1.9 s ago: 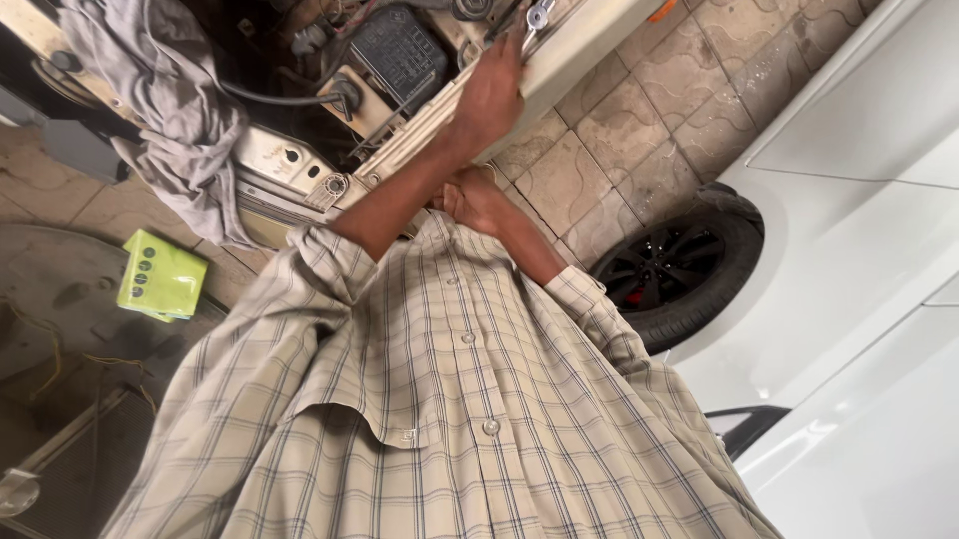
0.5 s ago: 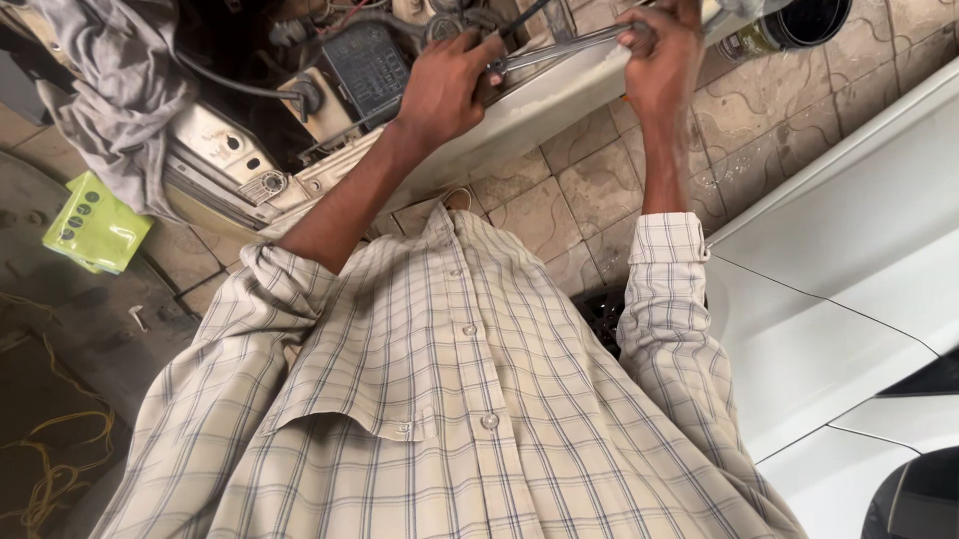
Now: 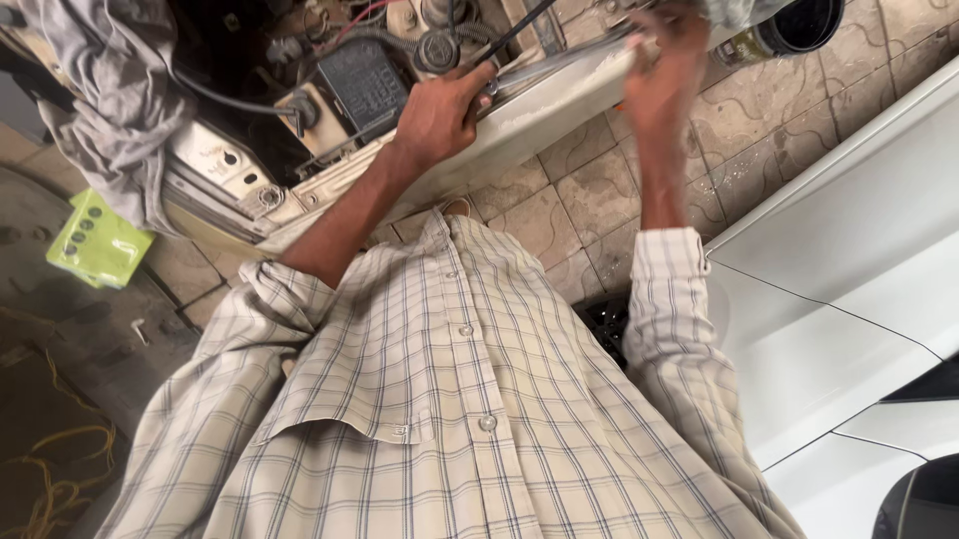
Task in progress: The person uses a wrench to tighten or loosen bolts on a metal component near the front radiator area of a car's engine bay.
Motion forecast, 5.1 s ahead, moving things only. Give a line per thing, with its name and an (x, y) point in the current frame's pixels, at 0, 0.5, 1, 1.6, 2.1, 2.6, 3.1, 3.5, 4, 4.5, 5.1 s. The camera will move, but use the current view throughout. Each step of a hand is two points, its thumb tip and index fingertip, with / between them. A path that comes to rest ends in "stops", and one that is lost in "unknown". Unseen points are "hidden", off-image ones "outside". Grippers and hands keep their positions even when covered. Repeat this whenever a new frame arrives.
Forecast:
chrome ratchet wrench: (557, 61) (542, 79) (565, 74) (547, 134) (522, 164) (521, 163) (524, 159) (516, 165) (500, 168) (499, 166) (487, 170)
left hand: (486, 98)/(489, 75) (489, 106)/(492, 83) (487, 101)/(491, 76) (473, 95)/(497, 80) (471, 89)/(508, 90) (482, 94)/(467, 30) (505, 92)/(483, 81) (501, 87)/(474, 77) (499, 90)/(478, 88) stops
right hand: (628, 45)/(650, 8) (570, 76)/(554, 62) (623, 73)/(630, 47) (605, 174)/(608, 180) (553, 210)/(553, 240) (531, 208)/(521, 230) (547, 191)/(535, 217) (541, 189)/(530, 217) (513, 198)/(504, 226) (492, 208)/(503, 229) (468, 211)/(468, 225)

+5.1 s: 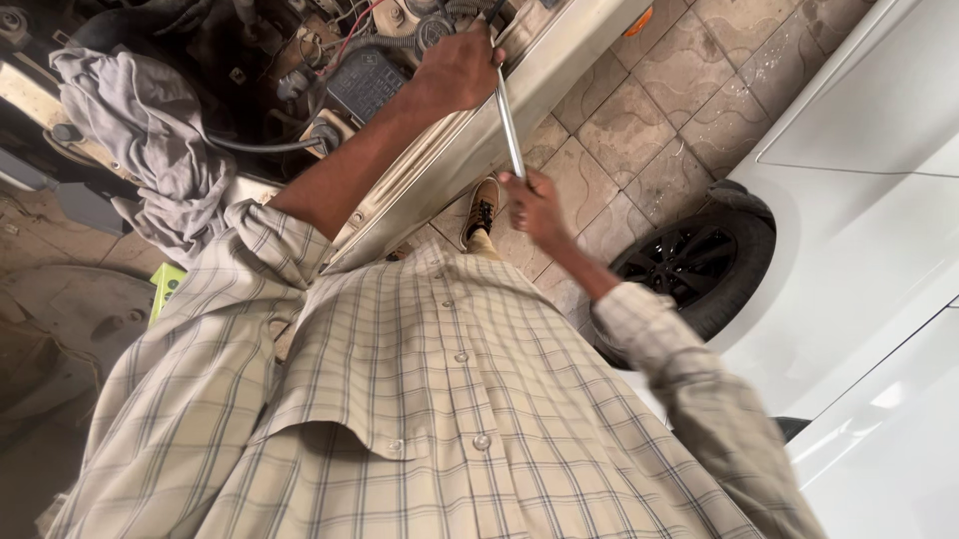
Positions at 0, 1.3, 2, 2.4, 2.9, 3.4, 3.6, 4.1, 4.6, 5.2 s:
chrome ratchet wrench: (511, 132) (503, 137) (489, 140) (484, 144) (384, 233) (397, 225) (399, 221) (395, 208) (355, 186) (374, 193)
left hand: (499, 51)/(477, 49) (503, 58)/(488, 36) (509, 60)/(488, 46) (467, 44)/(451, 70) (348, 213)/(334, 219) (349, 242)/(351, 243) (358, 236)/(348, 241) (360, 232)/(362, 244) (343, 231)/(354, 247) (345, 227)/(347, 229)
right hand: (503, 177)/(507, 192) (503, 175)/(508, 200) (479, 180)/(486, 204) (475, 187)/(483, 208) (421, 262)/(422, 269) (427, 228)/(443, 209) (430, 223)/(448, 204) (418, 199)/(437, 166) (355, 171)/(370, 162) (394, 178)/(407, 150)

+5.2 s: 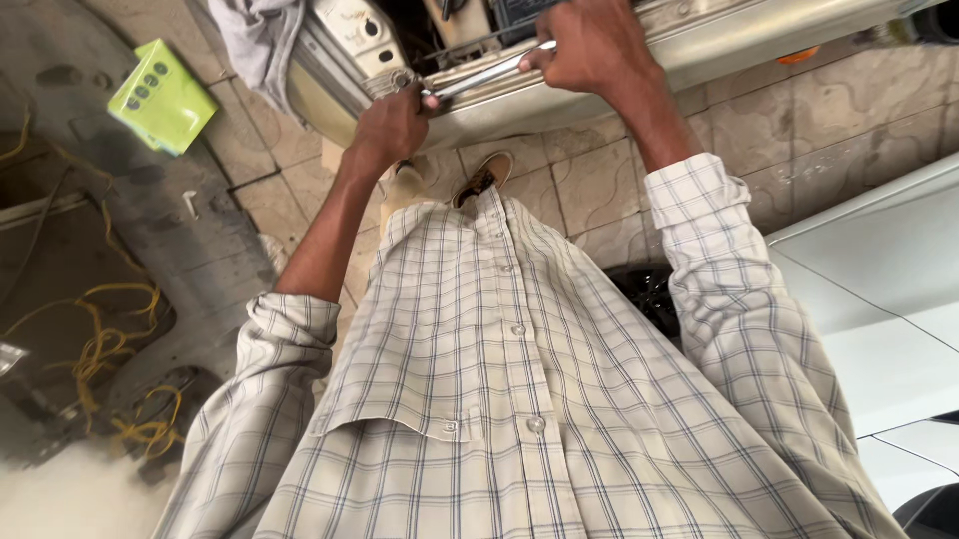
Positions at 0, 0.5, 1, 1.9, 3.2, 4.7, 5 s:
chrome ratchet wrench: (482, 76) (489, 87) (496, 82) (511, 91) (517, 116) (490, 147) (486, 141)
left hand: (428, 97)/(424, 100) (434, 96)/(428, 81) (455, 105)/(458, 70) (479, 114)/(461, 93) (474, 124)/(477, 97) (461, 46)/(447, 45) (460, 51)/(445, 71)
right hand: (522, 70)/(550, 48) (525, 89)/(550, 77) (515, 87)/(563, 79) (531, 85)/(568, 85) (531, 120)/(584, 126) (516, 168)/(513, 189) (505, 168)/(526, 187)

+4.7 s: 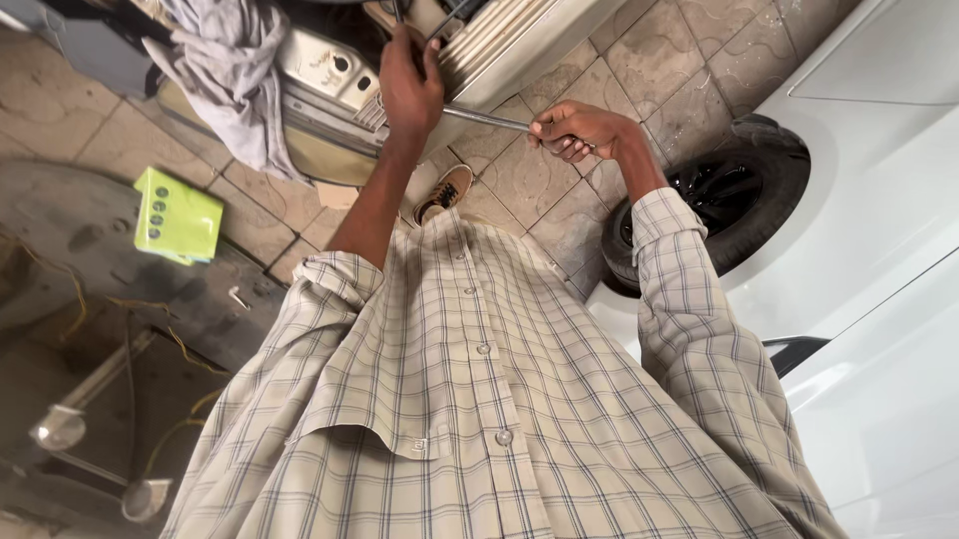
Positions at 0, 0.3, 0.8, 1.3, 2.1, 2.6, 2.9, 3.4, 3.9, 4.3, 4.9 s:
chrome ratchet wrench: (498, 121) (490, 117) (491, 116) (492, 118) (491, 118) (492, 121) (489, 142) (481, 146) (467, 163) stops
left hand: (433, 39)/(419, 45) (431, 45)/(425, 70) (420, 52)/(395, 13) (422, 53)/(410, 30) (425, 52)/(402, 28) (424, 53)/(394, 38) (429, 50)/(428, 37) (445, 57)/(429, 45) (446, 80)/(442, 46) (462, 73)/(451, 24) (439, 99)/(434, 33)
right hand: (530, 129)/(535, 150) (520, 134)/(544, 143) (520, 130)/(562, 144) (520, 130)/(556, 142) (510, 139)/(554, 150) (504, 139)/(553, 150) (494, 156)/(538, 173) (484, 172)/(526, 191) (464, 181)/(501, 208) (453, 183)/(480, 219) (461, 187)/(485, 217)

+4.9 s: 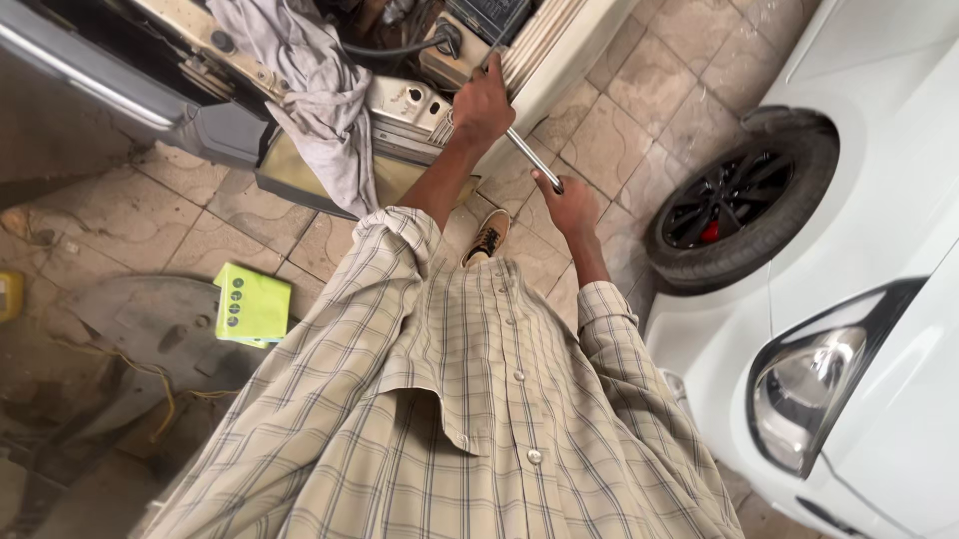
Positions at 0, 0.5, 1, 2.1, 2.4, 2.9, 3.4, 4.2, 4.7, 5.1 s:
chrome ratchet wrench: (529, 153) (525, 157) (423, 267) (263, 245) (219, 213) (117, 103) (48, 66) outside (35, 48) (34, 60)
light grey cloth rag: (312, 90) (312, 90) (312, 90) (312, 90) (312, 90) (250, 24) (457, 45) (301, 24) outside outside
left hand: (500, 107)/(490, 53) (481, 124)/(467, 93) (370, 264)/(350, 252) (208, 233)/(195, 217) (157, 204)/(154, 183) (27, 99)/(40, 81) outside outside outside outside
right hand: (534, 174)/(557, 203) (549, 179)/(572, 187) (452, 268)/(480, 266) (291, 231)/(311, 231) (249, 178)/(270, 183) (246, 37)/(261, 0) (472, 70)/(485, 71) (365, 66)/(360, 55) (346, 61)/(354, 60) (358, 74)/(370, 60)

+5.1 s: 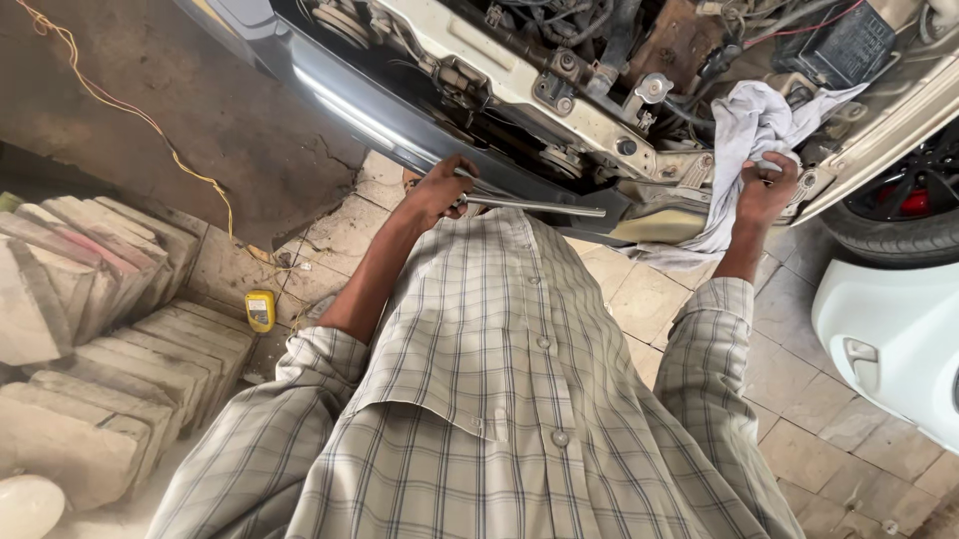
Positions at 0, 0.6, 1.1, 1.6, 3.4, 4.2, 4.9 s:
chrome ratchet wrench: (529, 205) (524, 211) (516, 213) (512, 212) (546, 187) (595, 208) (609, 187)
left hand: (473, 184)/(478, 174) (467, 189)/(473, 179) (463, 189)/(468, 181) (468, 186)/(473, 178) outside (540, 82)/(542, 78) (543, 87)/(551, 79)
right hand: (746, 163)/(767, 153) (719, 163)/(723, 150) (659, 168)/(659, 157) (553, 199)/(548, 195) (550, 205)/(551, 226) (597, 223)/(587, 243) (609, 205)/(600, 228)

